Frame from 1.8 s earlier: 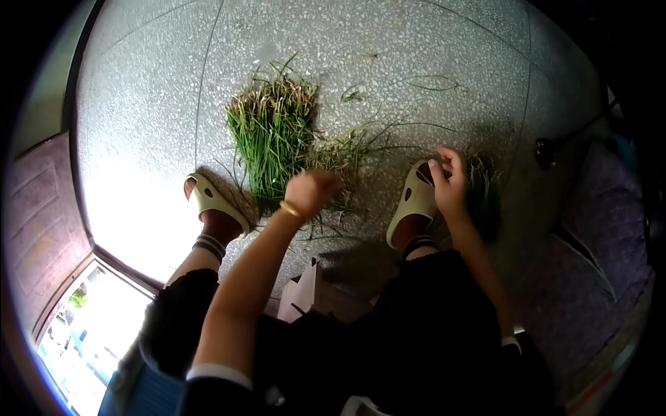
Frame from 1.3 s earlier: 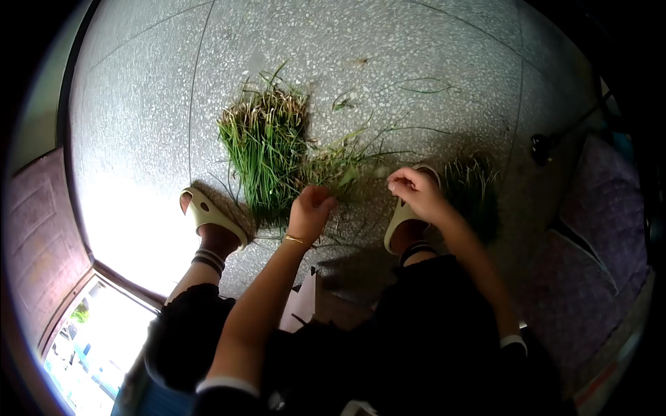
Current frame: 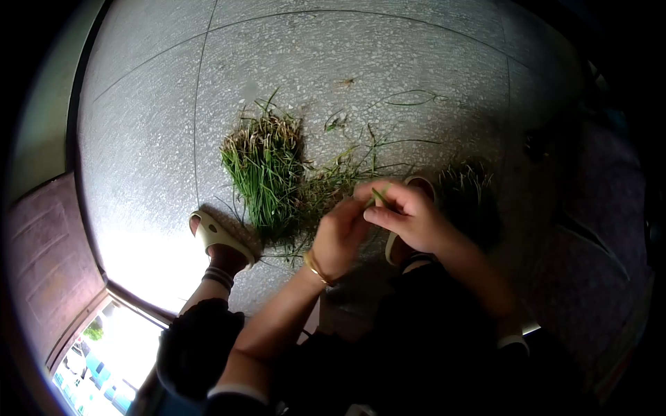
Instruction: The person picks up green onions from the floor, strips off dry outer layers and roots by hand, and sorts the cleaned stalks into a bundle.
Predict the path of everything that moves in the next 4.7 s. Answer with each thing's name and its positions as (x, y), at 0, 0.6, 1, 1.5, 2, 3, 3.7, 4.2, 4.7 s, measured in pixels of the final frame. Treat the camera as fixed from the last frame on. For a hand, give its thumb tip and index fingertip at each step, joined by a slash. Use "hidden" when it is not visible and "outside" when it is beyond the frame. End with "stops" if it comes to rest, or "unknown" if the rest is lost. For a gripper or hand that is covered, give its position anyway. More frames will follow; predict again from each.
bundle of cleaned green onion stalks: (377, 200) (371, 214) (431, 176) (407, 186) hidden hidden (453, 229) (424, 218) (442, 158)
pile of dry onion peelings and scraps: (333, 183) (333, 183) (333, 183) (333, 183) (332, 183) (366, 190) (344, 158) stops
left hand: (367, 215)/(372, 204) (355, 223)/(362, 219) (362, 211)/(360, 187) (390, 227)/(387, 217) (335, 229)/(334, 206) (351, 231)/(354, 211) (329, 272)/(325, 251) (343, 266)/(343, 256) (353, 220)/(349, 217)
right hand: (385, 195)/(375, 190) (380, 213)/(374, 203) (415, 180)/(408, 187) (401, 195)/(392, 194) (470, 210)/(459, 213) (541, 248)/(529, 240) (574, 215)/(542, 229) (559, 202)/(528, 220) (424, 166)/(414, 165)

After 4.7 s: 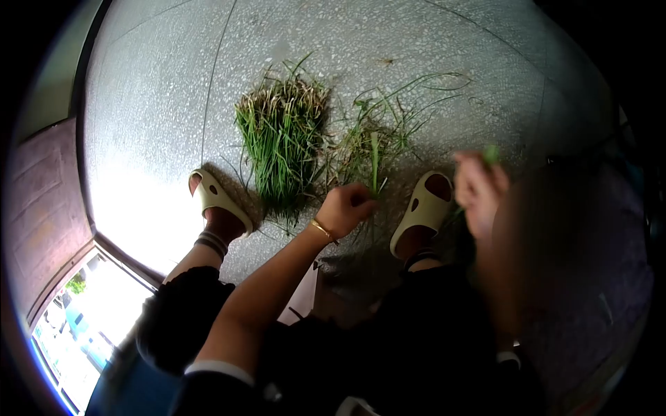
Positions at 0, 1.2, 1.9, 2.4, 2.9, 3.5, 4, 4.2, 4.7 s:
bunch of untrimmed green onions: hidden (250, 133) (247, 144) (204, 160) (151, 402) outside outside outside outside
bundle of cleaned green onion stalks: (487, 164) (459, 176) (437, 132) (524, 149) hidden outside outside outside outside
left hand: (373, 206)/(368, 202) (241, 124)/(230, 129) (253, 121)/(251, 116) (194, 127)/(204, 129) (101, 394)/(106, 382) outside outside outside outside
right hand: (467, 168)/(458, 164) (452, 167)/(438, 158) (431, 129)/(414, 126) (536, 104)/(503, 89) unknown

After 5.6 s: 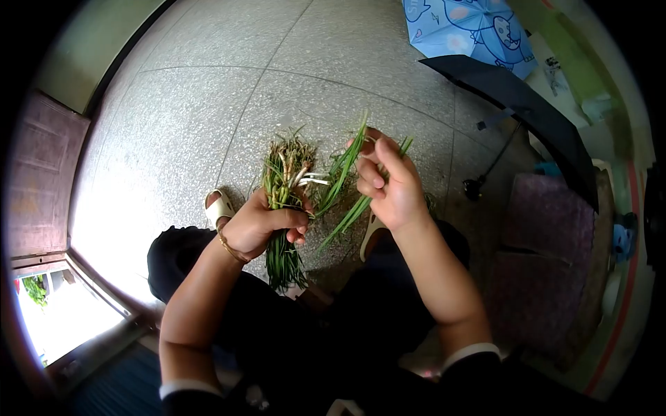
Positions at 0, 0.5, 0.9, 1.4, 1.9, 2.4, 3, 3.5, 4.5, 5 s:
bunch of untrimmed green onions: (283, 213) (281, 211) (257, 213) (287, 210) (301, 214) (306, 221) (302, 225) (300, 225) (294, 224) (296, 216)
bundle of cleaned green onion stalks: (364, 198) (363, 195) (412, 177) (348, 222) (396, 217) (365, 217) (408, 186) (400, 191) (370, 199) (423, 173)
left hand: (303, 221)/(308, 210) (305, 217)/(308, 211) (269, 178)/(267, 174) (321, 197)/(321, 190) (334, 210)/(330, 199) (340, 220)/(340, 204) (326, 213)/(335, 183) (322, 211)/(331, 182) (322, 206)/(327, 193) (323, 206)/(327, 200)
right hand: (382, 143)/(362, 133) (380, 149)/(376, 143) (453, 127)/(444, 128) (332, 194)/(326, 173) (396, 165)/(374, 155) (330, 194)/(327, 180) (392, 143)/(396, 139) (376, 153)/(384, 147) (368, 152)/(361, 147) (469, 113)/(462, 105)

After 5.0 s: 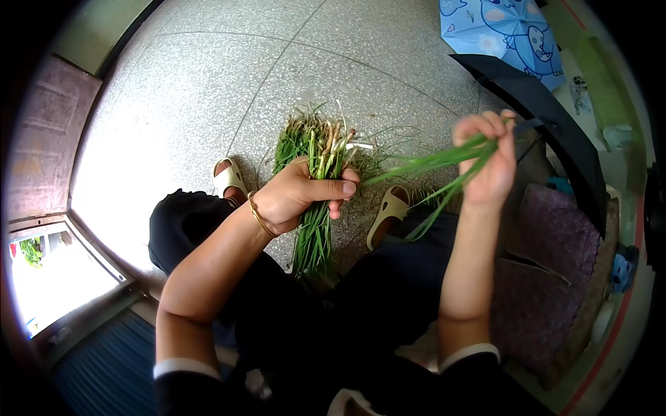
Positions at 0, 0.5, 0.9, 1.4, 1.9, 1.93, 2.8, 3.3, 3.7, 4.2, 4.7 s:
bunch of untrimmed green onions: (321, 196) (325, 195) (299, 175) (329, 179) (323, 184) (323, 184) (313, 187) (311, 188) (320, 187) (324, 188) (323, 197)
bundle of cleaned green onion stalks: (458, 168) (414, 181) (427, 183) (394, 192) (414, 188) (413, 188) (410, 192) (418, 187) (382, 194) (392, 194) (384, 195)
left hand: (353, 188)/(356, 181) (355, 197)/(356, 188) (318, 134)/(318, 133) (364, 164)/(363, 163) (354, 164)/(355, 163) (354, 164)/(355, 163) (341, 155)/(341, 153) (342, 158)/(342, 159) (359, 165)/(356, 166) (358, 184)/(354, 160) (357, 173)/(355, 171)
right hand: (512, 117)/(507, 108) (436, 122)/(431, 135) (445, 125)/(437, 127) (379, 150)/(376, 151) (385, 153)/(385, 144) (385, 151)/(384, 142) (427, 124)/(422, 149) (448, 120)/(435, 115) (380, 140)/(369, 140) (385, 145)/(383, 140) (365, 148)/(372, 150)

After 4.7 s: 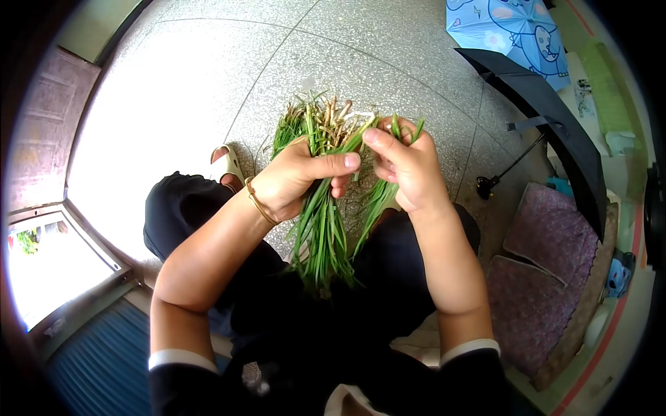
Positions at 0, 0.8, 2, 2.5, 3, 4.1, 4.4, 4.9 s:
bunch of untrimmed green onions: (323, 185) (320, 169) (321, 160) (319, 162) (319, 167) (316, 166) (317, 166) (273, 147)
bundle of cleaned green onion stalks: (387, 185) (409, 181) (415, 178) (431, 169) (436, 173) (412, 170) (399, 173) (447, 151)
left hand: (359, 161)/(357, 159) (358, 162)/(352, 157) (361, 171)/(359, 149) (360, 174)/(359, 146) (358, 180)/(359, 160) (348, 150)/(346, 152) (354, 142)/(353, 144) (287, 95)/(291, 104)
right hand: (369, 135)/(376, 138) (379, 141)/(386, 143) (386, 156)/(390, 154) (402, 140)/(396, 126) (427, 125)/(426, 130) (403, 123)/(403, 137) (416, 111)/(397, 116) (466, 108)/(450, 103)

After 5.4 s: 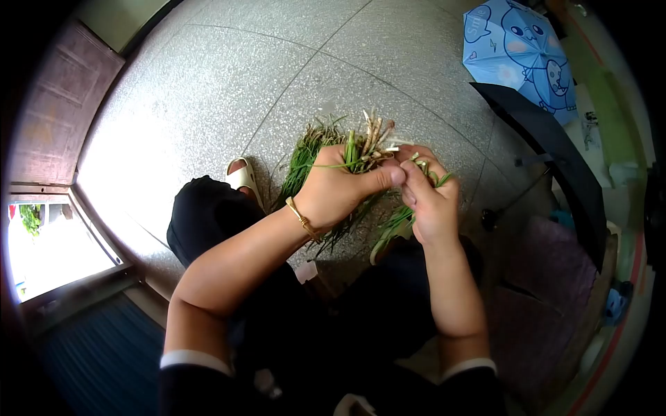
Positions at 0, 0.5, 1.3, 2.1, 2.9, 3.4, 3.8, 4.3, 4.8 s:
bunch of untrimmed green onions: (356, 175) (319, 159) (368, 184) (350, 192) (352, 179) (337, 184) (321, 181) (370, 210) (359, 216)
bundle of cleaned green onion stalks: (414, 203) (464, 189) (464, 184) (477, 178) (473, 184) (475, 180) (485, 186) (437, 234) (405, 219)
left hand: (398, 174)/(395, 165) (351, 132)/(344, 139) (400, 200)/(399, 192) (378, 169)/(377, 171) (385, 176)/(382, 175) (354, 174)/(350, 171) (341, 132)/(348, 131) (404, 209)/(397, 188) (393, 192)/(392, 193)
right hand: (409, 161)/(399, 163) (515, 154)/(499, 144) (528, 157)/(518, 146) (546, 165)/(540, 155) (544, 164)/(538, 155) (533, 157)/(520, 150) (549, 172)/(537, 165) (458, 176)/(446, 182) (402, 170)/(399, 176)

